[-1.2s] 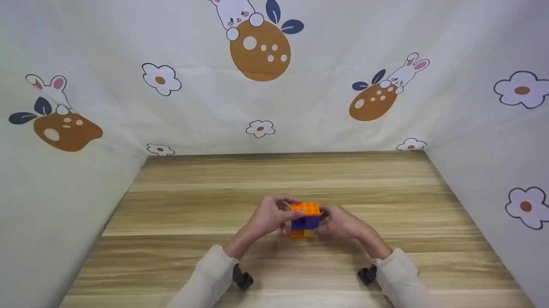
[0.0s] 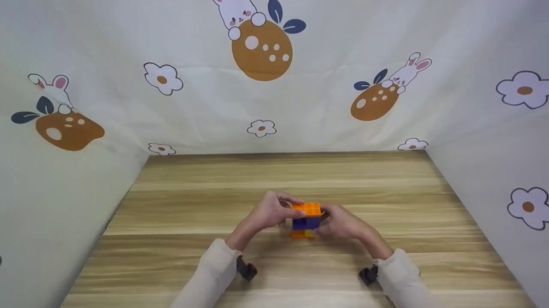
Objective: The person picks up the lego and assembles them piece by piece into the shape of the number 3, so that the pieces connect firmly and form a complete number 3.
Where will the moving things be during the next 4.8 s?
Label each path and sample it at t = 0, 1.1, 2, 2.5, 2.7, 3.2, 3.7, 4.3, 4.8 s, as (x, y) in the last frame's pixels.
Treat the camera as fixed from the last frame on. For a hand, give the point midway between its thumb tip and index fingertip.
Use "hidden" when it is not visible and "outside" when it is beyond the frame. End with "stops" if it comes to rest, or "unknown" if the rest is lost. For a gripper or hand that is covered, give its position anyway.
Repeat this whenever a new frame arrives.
orange, blue and yellow lego assembly: (305, 221) (306, 221) (305, 220) (305, 221) (305, 221) (305, 220) (305, 217) (305, 211) (305, 207)
left hand: (301, 212) (302, 213) (293, 216) (292, 226) (292, 226) (292, 226) (292, 221) (292, 215) (291, 208)
right hand: (308, 226) (308, 227) (308, 227) (308, 227) (312, 225) (313, 225) (312, 219) (312, 213) (310, 206)

